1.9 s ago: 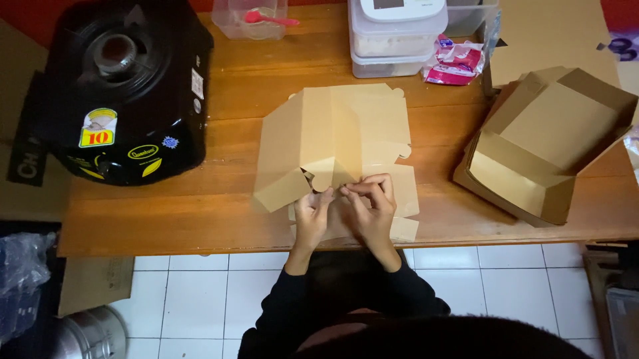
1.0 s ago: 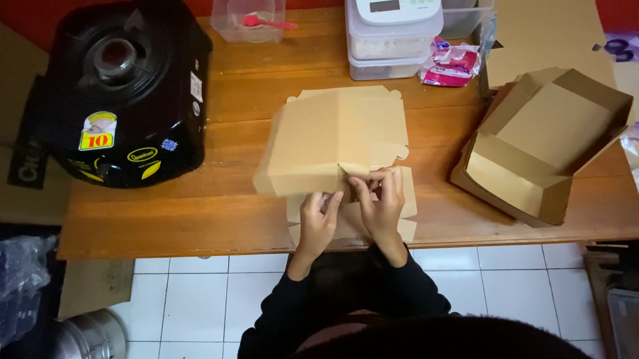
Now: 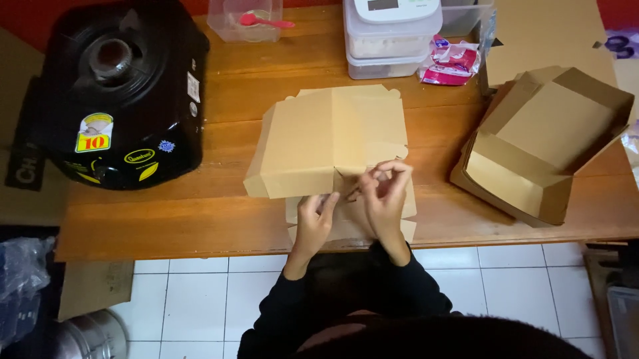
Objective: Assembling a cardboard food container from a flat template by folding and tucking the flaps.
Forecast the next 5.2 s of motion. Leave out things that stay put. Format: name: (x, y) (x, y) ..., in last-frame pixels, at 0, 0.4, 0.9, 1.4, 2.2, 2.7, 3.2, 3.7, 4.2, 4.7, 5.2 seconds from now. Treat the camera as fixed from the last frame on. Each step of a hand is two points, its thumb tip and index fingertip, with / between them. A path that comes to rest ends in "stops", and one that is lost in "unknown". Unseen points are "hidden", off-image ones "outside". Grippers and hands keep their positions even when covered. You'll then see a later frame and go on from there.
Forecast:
brown cardboard food container: (308, 148) (307, 148) (304, 156) (314, 171) (303, 167) (304, 167) (305, 166) (304, 166) (305, 164) (303, 165) (309, 158)
left hand: (332, 198)/(333, 193) (334, 197)/(334, 206) (310, 172)/(295, 146) (348, 243)/(355, 188) (321, 192)/(325, 182) (330, 190)/(333, 187) (327, 184)/(329, 180) (329, 185)/(327, 189) (327, 188)/(323, 190) (328, 189)/(326, 178) (324, 185)/(322, 177)
right hand: (357, 172)/(374, 170) (355, 173)/(354, 159) (315, 203)/(352, 155) (376, 163)/(376, 155) (330, 192)/(339, 193) (341, 183)/(351, 189) (344, 177)/(356, 183) (344, 175)/(354, 182) (340, 178)/(352, 186) (340, 177)/(357, 167) (341, 193)/(352, 185)

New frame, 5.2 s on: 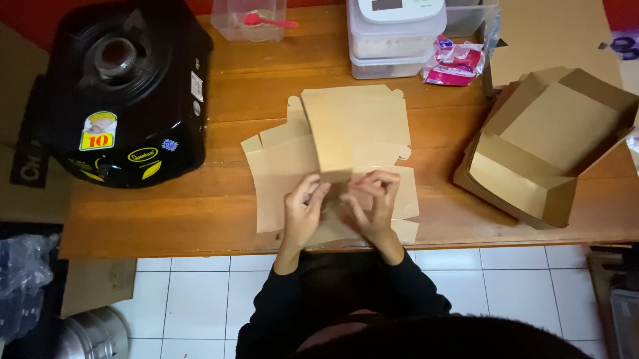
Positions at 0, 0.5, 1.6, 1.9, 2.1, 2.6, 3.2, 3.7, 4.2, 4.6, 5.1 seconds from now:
brown cardboard food container: (312, 158) (311, 149) (317, 147) (315, 147) (302, 154) (305, 148) (292, 136) (308, 136) (313, 130) (312, 131) (316, 127)
left hand: (326, 185)/(325, 177) (313, 186)/(311, 183) (313, 189)/(307, 174) (325, 185)/(319, 164) (341, 179)/(351, 157) (313, 224)/(305, 216) (319, 185)/(316, 188) (339, 177)/(323, 177) (338, 180)/(339, 179) stops
right hand: (344, 193)/(355, 185) (335, 193)/(349, 193) (333, 188)/(342, 187) (337, 184)/(347, 182) (352, 173)/(379, 157) (335, 198)/(344, 201) (341, 193)/(340, 192) (348, 187)/(354, 185) (352, 179)/(352, 182) (345, 184)/(352, 184) (345, 184)/(352, 185)

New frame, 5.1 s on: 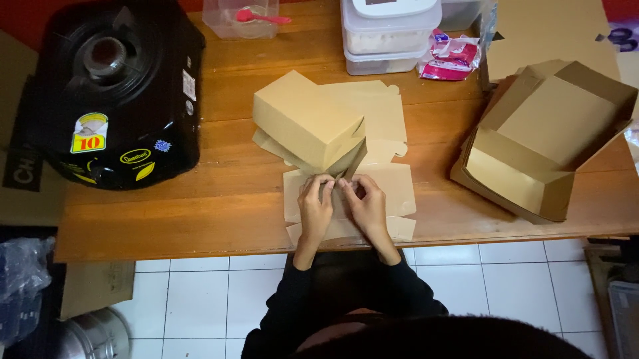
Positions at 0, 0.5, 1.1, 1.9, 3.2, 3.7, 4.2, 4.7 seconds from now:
brown cardboard food container: (310, 126) (312, 126) (313, 126) (319, 126) (331, 120) (337, 124) (338, 125) (332, 125)
left hand: (333, 182)/(334, 181) (334, 183)/(336, 182) (332, 183)/(334, 180) (333, 184)/(339, 181) (330, 187)/(330, 182) (326, 189)/(325, 188) (330, 188)/(327, 186) (349, 189)/(346, 195)
right hand: (340, 182)/(348, 184) (340, 181)/(347, 183) (336, 184)/(342, 186) (339, 186)/(342, 179) (341, 183)/(338, 180) (338, 180)/(336, 185) (340, 180)/(343, 183) (356, 182)/(363, 178)

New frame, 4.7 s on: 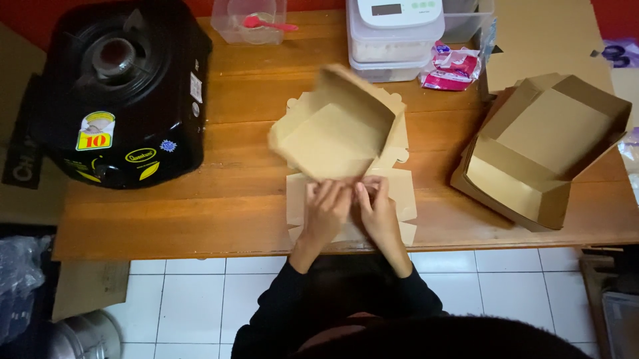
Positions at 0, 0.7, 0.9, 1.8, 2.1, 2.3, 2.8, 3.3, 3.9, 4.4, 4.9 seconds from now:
brown cardboard food container: (337, 128) (301, 151) (301, 152) (289, 151) (281, 178) (280, 180) (283, 180) (282, 180) (281, 177) stops
left hand: (353, 190)/(350, 197) (346, 202)/(334, 203) (361, 182)/(354, 181) (344, 161)/(343, 162) (339, 164)/(339, 166) (337, 164)/(338, 164) (339, 164)/(342, 163) (341, 167)/(345, 166) (338, 170)/(342, 171) (337, 177)/(341, 172) (333, 174)/(339, 166)
right hand: (360, 184)/(366, 181) (375, 167)/(368, 171) (365, 180)/(352, 184) (350, 174)/(354, 175) (348, 168)/(347, 168) (348, 165)/(350, 170) (347, 161)/(345, 167) (347, 163)/(346, 169) (347, 174)/(347, 171) (342, 176)/(342, 171) (342, 175)/(341, 171)

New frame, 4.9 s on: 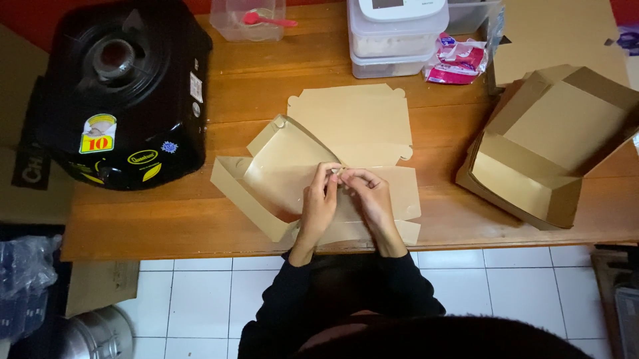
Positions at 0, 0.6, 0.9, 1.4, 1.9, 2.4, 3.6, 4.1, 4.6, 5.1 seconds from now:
brown cardboard food container: (278, 177) (275, 177) (274, 178) (276, 176) (277, 175) (289, 171) (340, 202) (341, 200) (341, 203) (339, 207)
left hand: (334, 175)/(340, 166) (337, 188)/(338, 182) (330, 193)/(332, 189) (335, 198)/(333, 196) (341, 192)/(338, 187) (356, 189)/(352, 190) (294, 153)/(304, 128) (316, 151)/(308, 131) (314, 146)/(308, 136) (305, 140)/(309, 141)
right hand: (343, 175)/(342, 171) (353, 179)/(343, 170) (343, 186)/(343, 185) (347, 189)/(348, 192) (352, 192)/(351, 172) (366, 174)/(357, 157) (400, 137)/(375, 131) (367, 146)/(371, 137) (386, 134)/(375, 134) (376, 138)/(369, 136)

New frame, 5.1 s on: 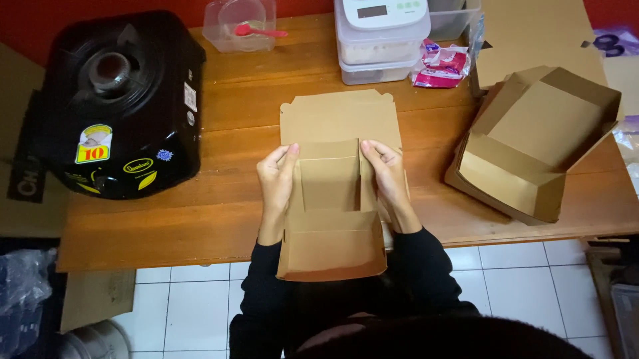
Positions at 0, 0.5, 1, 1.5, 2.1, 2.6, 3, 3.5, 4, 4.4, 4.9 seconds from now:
brown cardboard food container: (332, 209) (334, 204) (333, 204) (334, 206) (334, 205) (336, 206) (339, 199) (339, 187) (338, 183) (378, 174) (548, 127)
left hand: (296, 145)/(301, 146) (285, 158)/(289, 154) (277, 157)/(285, 160) (282, 158)/(291, 159) (280, 156)/(288, 156) (282, 158)/(289, 159) (292, 167)/(291, 158) (301, 153)/(291, 157) (286, 159)/(283, 164) (321, 164)/(332, 163) (487, 97)/(484, 78)
right hand: (365, 142)/(359, 140) (383, 138)/(374, 133) (360, 170)/(387, 129) (382, 160)/(380, 129) (361, 163)/(381, 130) (353, 156)/(362, 150) (373, 147)/(375, 152) (396, 142)/(388, 140) (391, 164)/(376, 167) (437, 167)/(441, 164) (616, 144)/(638, 119)

